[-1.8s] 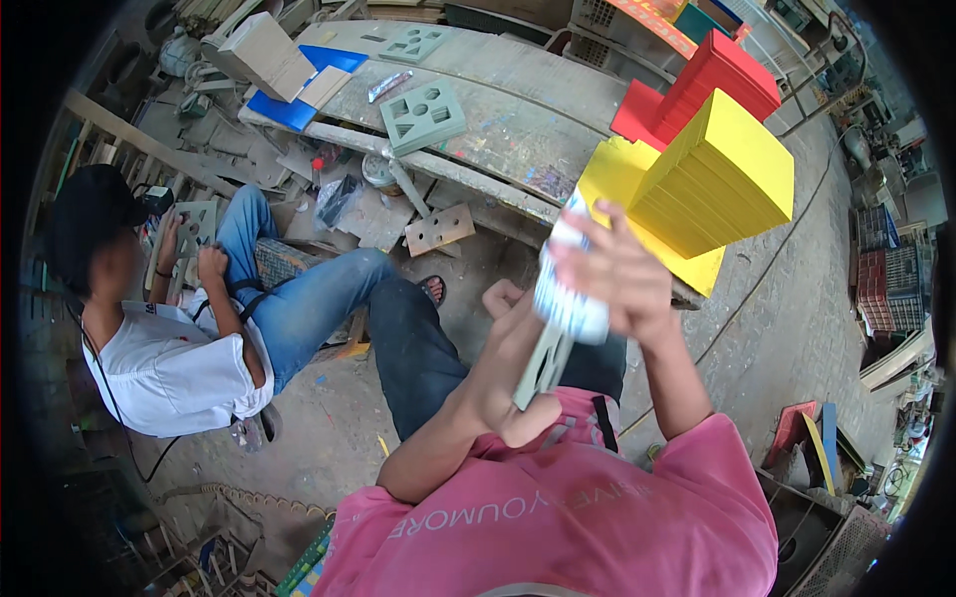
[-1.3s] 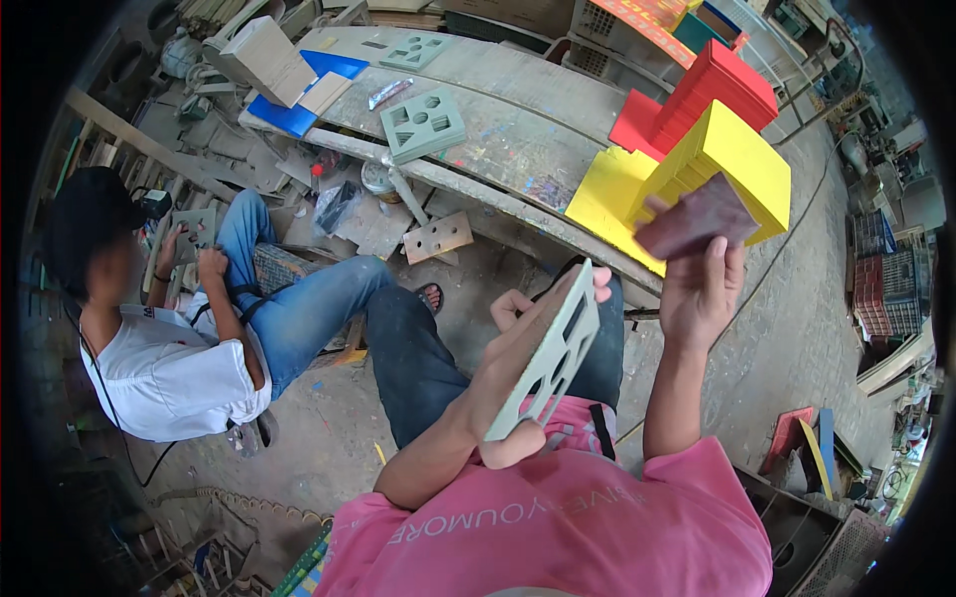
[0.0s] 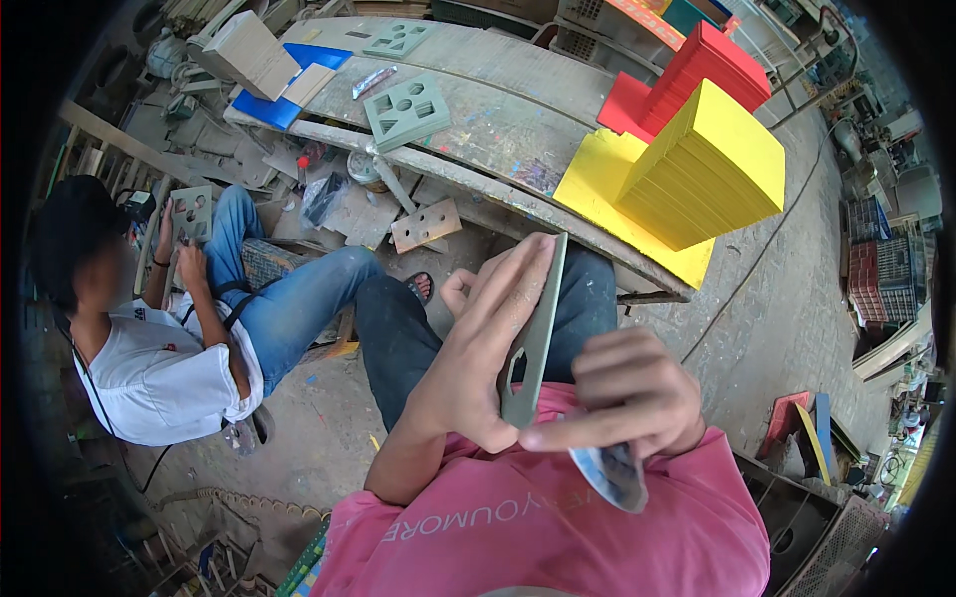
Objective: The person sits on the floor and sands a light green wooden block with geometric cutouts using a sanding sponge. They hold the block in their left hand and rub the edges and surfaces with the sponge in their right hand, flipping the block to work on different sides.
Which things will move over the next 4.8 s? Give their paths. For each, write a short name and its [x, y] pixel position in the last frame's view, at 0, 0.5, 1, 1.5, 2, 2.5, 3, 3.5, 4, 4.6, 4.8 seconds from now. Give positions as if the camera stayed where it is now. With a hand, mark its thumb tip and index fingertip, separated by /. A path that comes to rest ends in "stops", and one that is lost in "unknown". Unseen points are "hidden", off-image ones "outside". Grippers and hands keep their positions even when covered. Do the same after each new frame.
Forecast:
light green wooden board with geometric cutouts: [535, 340] [538, 343] [533, 363] [566, 290] [558, 290] [540, 372] [545, 349] [544, 364] [552, 372] [553, 354] [558, 344]
folded sandpaper with blue-and-white backing: [612, 472] [623, 256] [567, 296] [545, 390] [531, 397] [627, 196] [655, 469] [650, 322] [652, 341] [609, 310] [626, 210]
left hand: [539, 427]/[540, 243] [543, 433]/[549, 251] [539, 424]/[550, 264] [542, 418]/[559, 278] [545, 431]/[548, 272] [536, 456]/[550, 272] [556, 443]/[552, 260] [540, 429]/[555, 269] [549, 429]/[573, 289] [534, 394]/[550, 361] [534, 391]/[559, 322]
right hand: [590, 445]/[536, 416] [611, 272]/[604, 228] [581, 315]/[532, 301] [582, 326]/[538, 320] [598, 301]/[553, 274] [624, 237]/[603, 207] [611, 456]/[668, 400] [623, 330]/[694, 229] [621, 325]/[718, 221] [624, 317]/[594, 309] [637, 260]/[605, 245]

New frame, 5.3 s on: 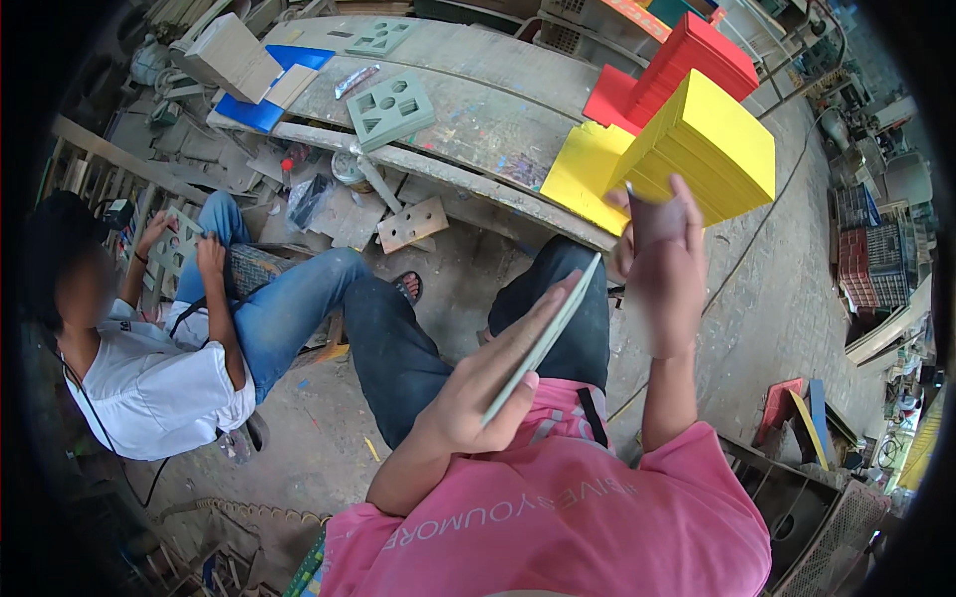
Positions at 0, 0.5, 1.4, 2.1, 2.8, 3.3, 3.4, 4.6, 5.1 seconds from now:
light green wooden board with geometric cutouts: [545, 340] [569, 324] [569, 302] [560, 325] [540, 335] [544, 370] [538, 367] [533, 323] [520, 372]
folded sandpaper with blue-and-white backing: [656, 239] [689, 324] [626, 339] [628, 345] [645, 245] [581, 274] [563, 270] [519, 456] [533, 272]
left hand: [526, 378]/[553, 300] [519, 370]/[510, 340] [583, 371]/[593, 344] [424, 342]/[426, 281] [528, 426]/[566, 264] [541, 475]/[547, 269] [540, 472]/[539, 267] [554, 406]/[493, 236] [546, 480]/[533, 255]
right hand: [652, 249]/[658, 182] [631, 302]/[700, 239] [602, 330]/[634, 271] [606, 337]/[630, 275] [612, 306]/[680, 212] [604, 286]/[578, 270] [591, 285]/[563, 272] [566, 368]/[529, 366] [554, 446]/[532, 420]

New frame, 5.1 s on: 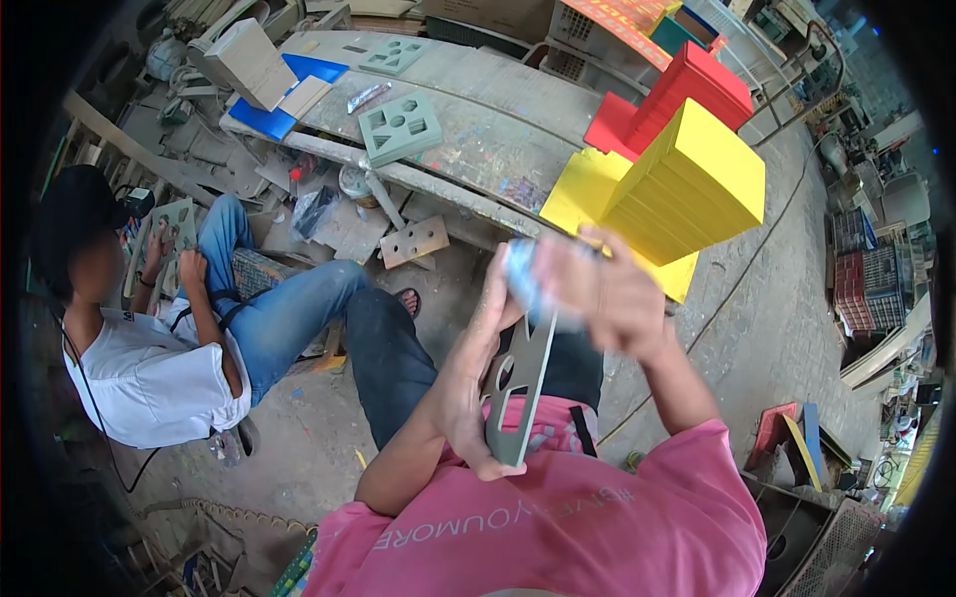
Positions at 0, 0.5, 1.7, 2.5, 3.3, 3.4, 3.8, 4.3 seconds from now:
light green wooden board with geometric cutouts: [518, 373] [518, 373] [517, 356] [533, 303] [521, 342] [535, 298] [519, 346] [529, 287]
folded sandpaper with blue-and-white backing: [535, 281] [552, 278] [528, 241] [496, 398] [526, 246] [497, 390] [519, 252] [476, 383]
left hand: [539, 480]/[536, 265] [517, 486]/[499, 249] [479, 411]/[528, 276] [537, 434]/[549, 272] [508, 431]/[535, 281] [502, 424]/[533, 275] [504, 410]/[533, 279] [485, 398]/[530, 278]
right hand: [548, 448]/[528, 416] [576, 318]/[550, 301] [557, 283]/[518, 268] [562, 362]/[511, 373] [570, 294]/[528, 271] [555, 352]/[505, 342] [568, 293]/[524, 272] [552, 337]/[500, 326]

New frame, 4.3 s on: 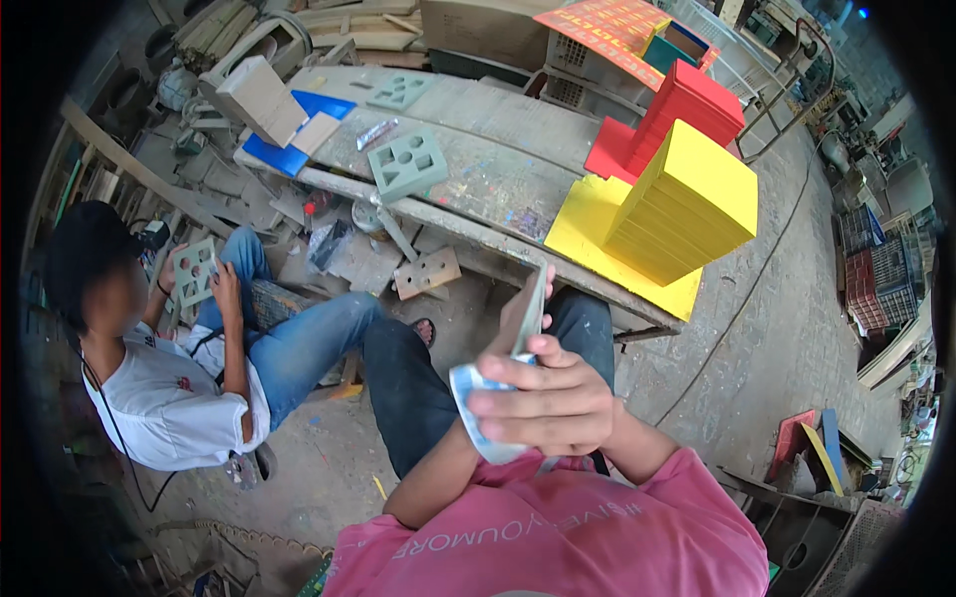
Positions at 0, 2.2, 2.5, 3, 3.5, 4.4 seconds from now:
light green wooden board with geometric cutouts: [530, 321] [544, 338] [534, 376] [518, 361] [544, 377] [514, 393]
folded sandpaper with blue-and-white backing: [484, 409] [657, 317] [598, 288] [624, 256] [585, 299] [521, 326]
left hand: [491, 423]/[532, 311] [544, 356]/[442, 273] [454, 399]/[556, 295] [494, 433]/[544, 296] [558, 453]/[548, 304] [538, 422]/[537, 313]
right hand: [554, 365]/[505, 357] [597, 340]/[646, 267] [576, 332]/[595, 250] [612, 290]/[618, 238] [585, 299]/[568, 275] [556, 337]/[515, 318]

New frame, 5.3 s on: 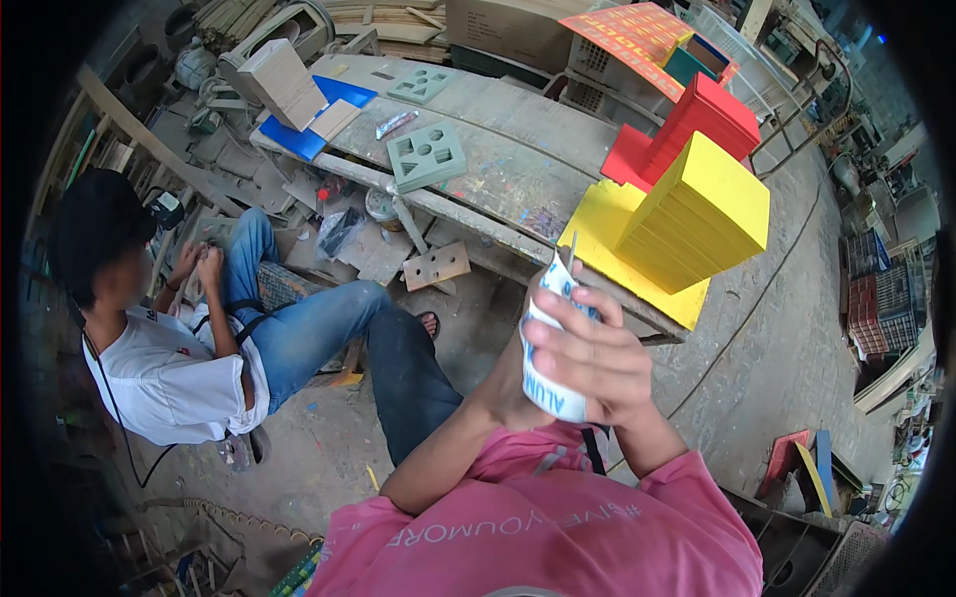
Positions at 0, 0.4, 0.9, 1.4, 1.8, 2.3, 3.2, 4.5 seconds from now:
light green wooden board with geometric cutouts: [571, 257] [550, 344] [575, 271] [559, 294] [531, 375] [541, 379] [525, 377] [535, 363]
folded sandpaper with blue-and-white backing: [550, 343] [582, 279] [542, 345] [522, 391] [605, 236] [650, 382] [691, 336] [627, 317]
left hand: [570, 406]/[566, 283] [563, 408]/[562, 290] [538, 430]/[546, 320] [542, 426]/[554, 310] [543, 423]/[555, 298] [533, 438]/[568, 307] [423, 435]/[583, 313] [507, 388]/[564, 331]
right hand: [583, 341]/[544, 324] [587, 316]/[552, 297] [570, 321]/[540, 297] [559, 348]/[527, 320] [622, 267]/[602, 236] [600, 420]/[607, 278] [636, 336]/[643, 300] [579, 325]/[587, 264]

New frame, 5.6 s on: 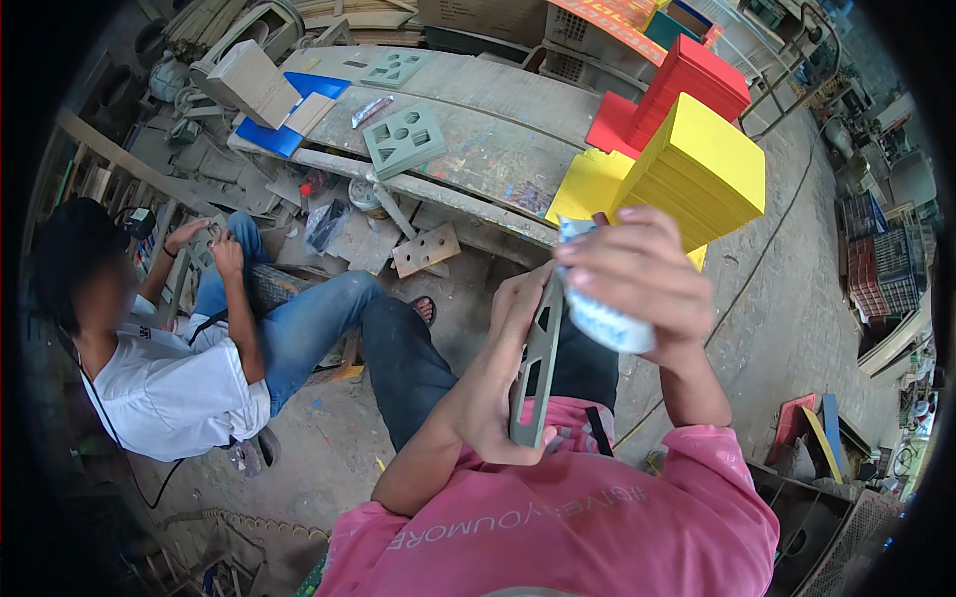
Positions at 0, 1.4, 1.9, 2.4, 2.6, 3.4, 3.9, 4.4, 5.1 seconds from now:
light green wooden board with geometric cutouts: [538, 355] [512, 338] [518, 349] [548, 260] [507, 392] [515, 379] [522, 354] [497, 383] [495, 410]
folded sandpaper with blue-and-white backing: [602, 296] [546, 257] [533, 274] [509, 344] [510, 323] [511, 313] [603, 197] [673, 291] [525, 371]
left hand: [550, 440]/[545, 273] [523, 424]/[544, 293] [526, 405]/[536, 300] [532, 416]/[535, 288] [530, 413]/[556, 307] [524, 395]/[545, 312] [552, 342]/[549, 261] [444, 455]/[583, 298] [517, 460]/[553, 313]
right hand: [594, 299]/[576, 269] [552, 294]/[517, 269] [549, 317]/[501, 279] [534, 369]/[491, 335] [540, 333]/[492, 296] [553, 330]/[496, 314] [624, 220]/[595, 195] [693, 286]/[647, 245] [567, 327]/[521, 331]

